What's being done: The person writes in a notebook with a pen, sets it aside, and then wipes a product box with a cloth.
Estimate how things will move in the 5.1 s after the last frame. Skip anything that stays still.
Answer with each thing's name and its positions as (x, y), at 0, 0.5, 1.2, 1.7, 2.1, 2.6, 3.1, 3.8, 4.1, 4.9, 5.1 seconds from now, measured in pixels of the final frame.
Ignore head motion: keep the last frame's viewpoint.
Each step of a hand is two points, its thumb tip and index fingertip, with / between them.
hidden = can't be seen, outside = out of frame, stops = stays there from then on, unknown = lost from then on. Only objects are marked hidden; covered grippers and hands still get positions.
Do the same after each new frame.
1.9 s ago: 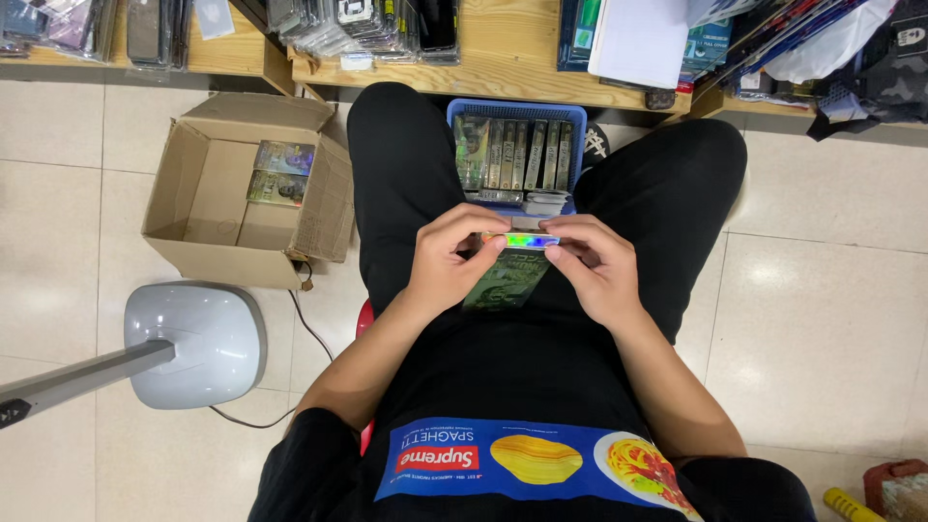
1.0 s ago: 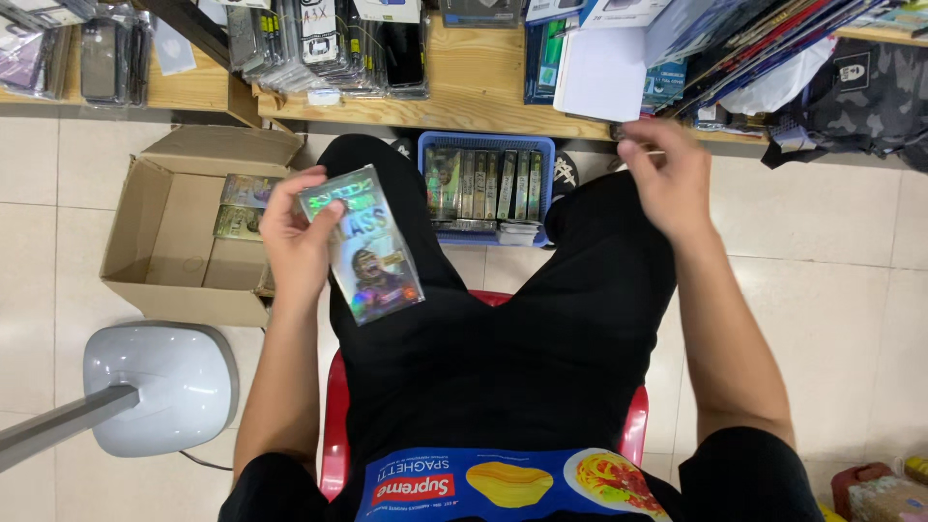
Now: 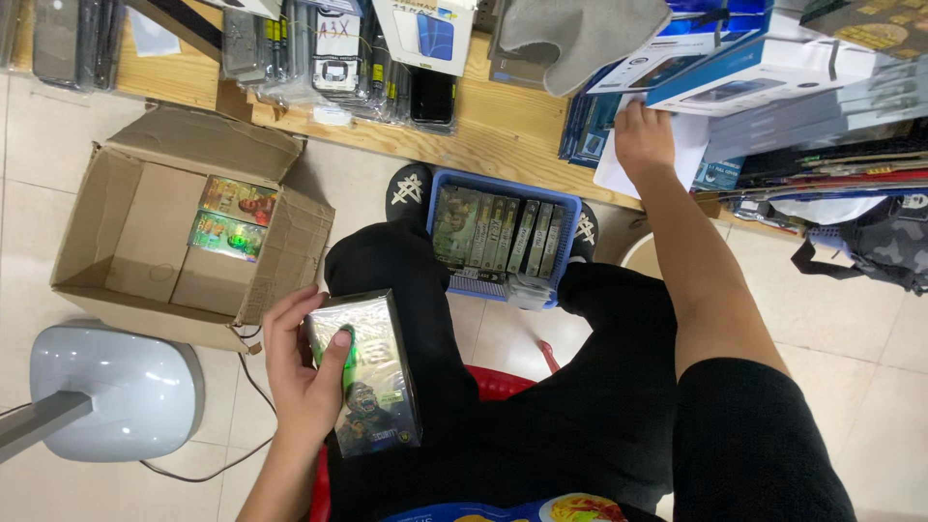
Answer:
white lined notebook: (652, 151) (657, 143) (596, 244) (534, 442) (557, 442) outside outside outside outside outside outside
clear pen with grey grip: hidden hidden (665, 266) outside (666, 464) outside outside outside outside outside outside
left hand: (342, 340)/(322, 305) (298, 355)/(265, 322) (412, 478)/(418, 456) (523, 454)/(508, 371) (495, 490)/(493, 417) outside/(431, 465) outside outside outside outside outside
right hand: (621, 126)/(621, 112) (608, 196)/(638, 137) (690, 295)/(677, 260) outside (622, 464)/(616, 437) (618, 506)/(634, 494) outside outside outside outside outside

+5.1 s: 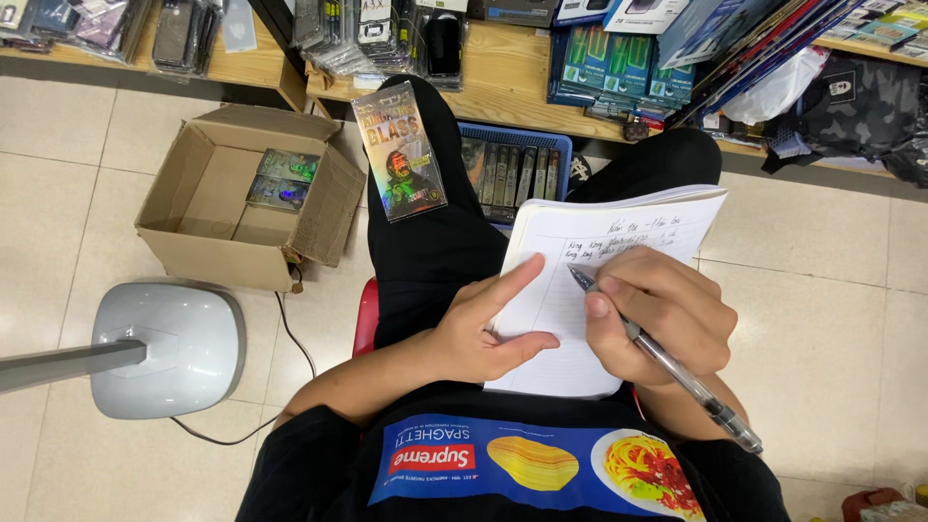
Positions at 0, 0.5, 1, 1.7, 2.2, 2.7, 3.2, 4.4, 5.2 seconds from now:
clear pen with grey grip: (664, 358) (656, 350) (654, 352) (658, 357) (675, 350) (669, 343) (670, 345) (691, 342) (686, 337)
right hand: (594, 289)/(598, 303) (592, 283)/(596, 297) (590, 281)/(593, 301) (590, 280)/(597, 304) (613, 282)/(615, 300) (605, 273)/(608, 294) (605, 276)/(609, 300) (623, 278)/(628, 299) (627, 272)/(626, 294)

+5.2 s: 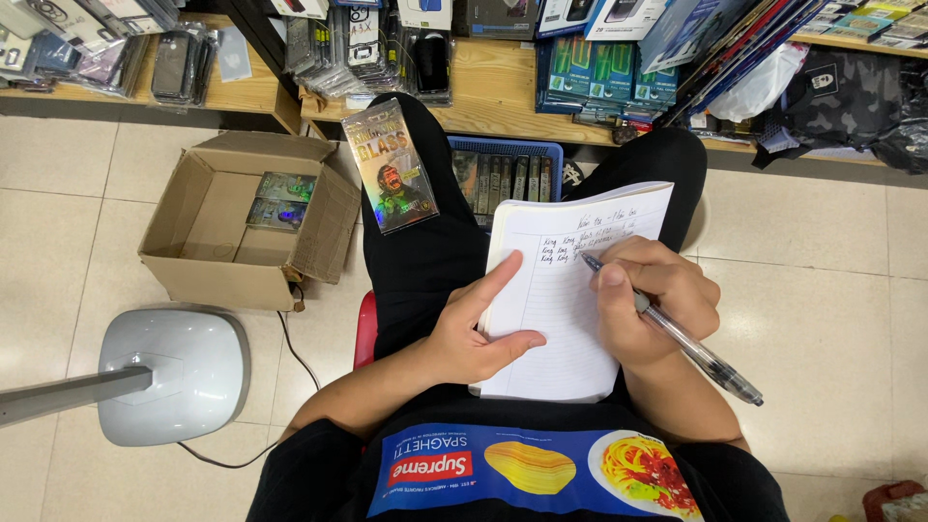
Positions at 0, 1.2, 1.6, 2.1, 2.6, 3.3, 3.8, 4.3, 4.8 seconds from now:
clear pen with grey grip: (673, 329) (679, 328) (704, 323) (676, 327) (678, 325) (683, 325) (678, 325) (681, 324) (692, 328)
left hand: (541, 344)/(515, 263) (539, 346)/(514, 263) (534, 336)/(504, 254) (519, 332)/(493, 236) stops
right hand: (611, 268)/(613, 291) (616, 264)/(617, 293) (643, 265)/(640, 290) (608, 267)/(614, 289) (614, 264)/(617, 289) (618, 265)/(623, 293) (616, 264)/(620, 293) (614, 263)/(622, 291) (628, 268)/(632, 296)

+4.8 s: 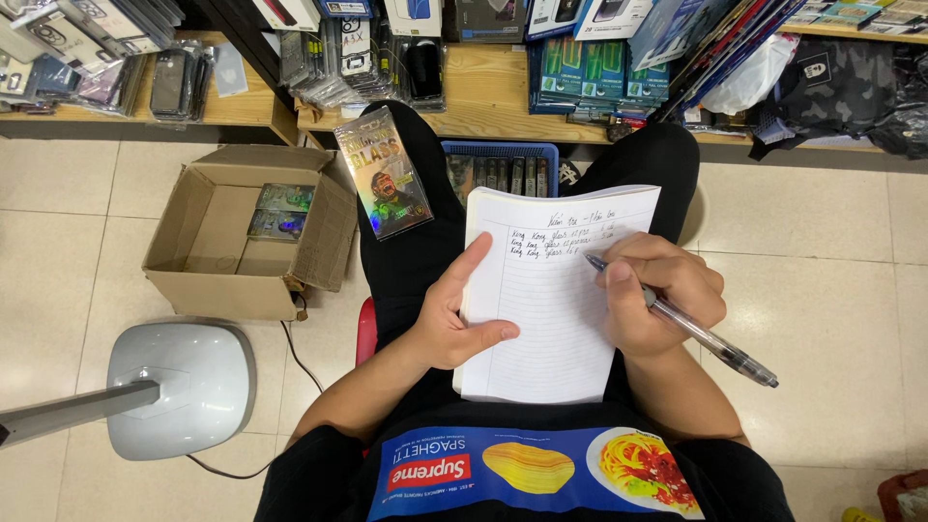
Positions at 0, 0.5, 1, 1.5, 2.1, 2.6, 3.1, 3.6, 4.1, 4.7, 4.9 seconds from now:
clear pen with grey grip: (680, 320) (673, 312) (676, 313) (682, 312) (681, 314) (684, 309) (694, 306) stops
right hand: (615, 263)/(621, 291) (609, 254)/(614, 284) (612, 253)/(617, 285) (619, 253)/(623, 287) (616, 252)/(623, 288) (623, 250)/(629, 286) (632, 251)/(632, 282) (634, 251)/(632, 282) (625, 242)/(630, 280) stops

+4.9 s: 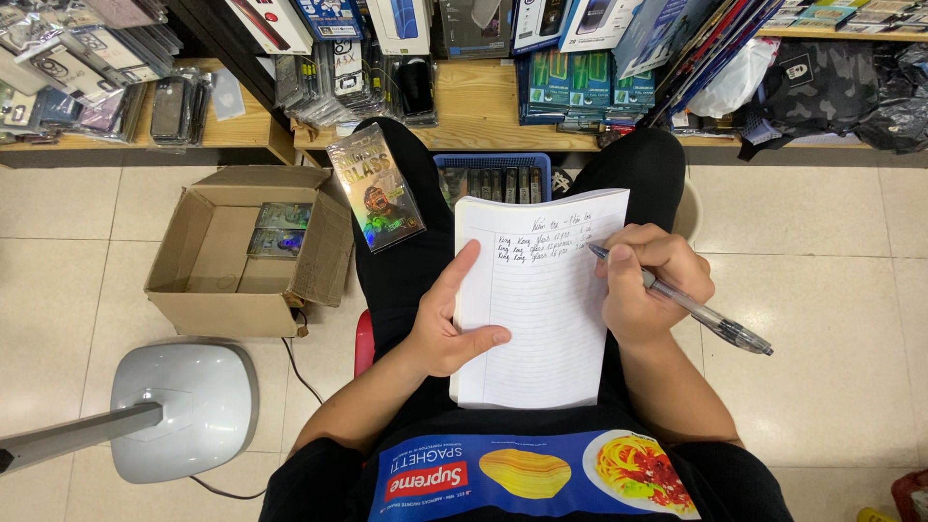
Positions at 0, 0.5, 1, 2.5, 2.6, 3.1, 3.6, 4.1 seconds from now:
white lined notebook: (532, 297) (533, 299) (534, 298) (474, 190) (455, 168) (467, 104) (527, 126) (571, 91)
clear pen with grey grip: (679, 299) (681, 299) (685, 299) (577, 219) (577, 220) (593, 202) (589, 143) hidden
left hand: (508, 342)/(474, 250) (507, 342)/(474, 250) (507, 343)/(474, 251) (466, 211)/(405, 144) (449, 188)/(379, 126) (465, 119)/(397, 83) (511, 156)/(464, 137) (566, 203)/(560, 213)
right hand: (617, 246)/(624, 279) (622, 250)/(624, 281) (626, 249)/(633, 285) (556, 201)/(583, 181) (557, 204)/(576, 196) (555, 161)/(552, 190) (545, 139)/(553, 146) (570, 109)/(570, 120)

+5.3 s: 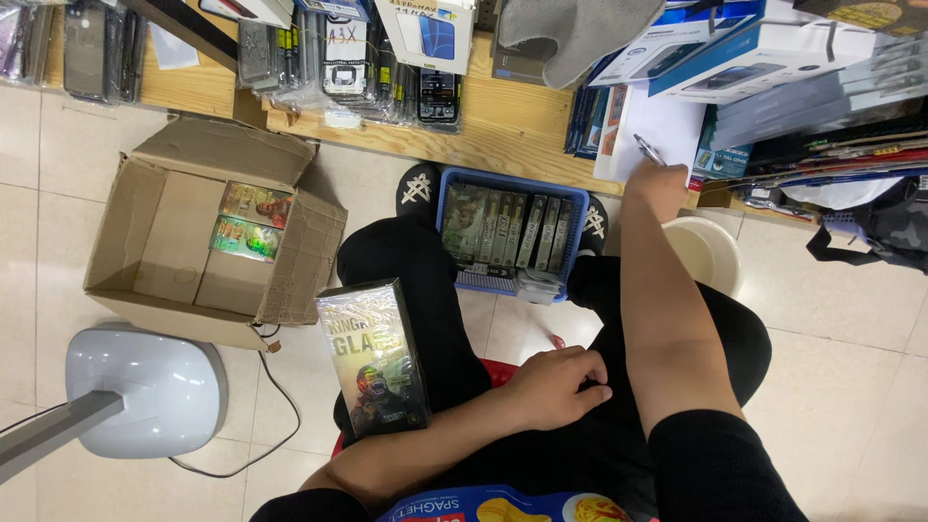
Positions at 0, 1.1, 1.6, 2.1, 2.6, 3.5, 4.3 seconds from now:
holographic screen protector pack: (373, 361) (373, 361) (373, 361) (388, 350) (178, 292) (232, 261) (267, 233)
clear pen with grey grip: (651, 152) (639, 114) (651, 119) stops
left hand: (610, 398)/(603, 389) (608, 401)/(604, 386) (512, 487)/(492, 501) (397, 359)/(365, 309) (197, 279)/(176, 293) (266, 274)/(252, 278) (438, 121)/(452, 81)
right hand: (660, 168)/(667, 178) (649, 118)/(646, 125) (700, 150)/(722, 172) (723, 304)/(724, 291) (700, 294)/(697, 292) (661, 257)/(663, 236) (540, 221)/(544, 222)

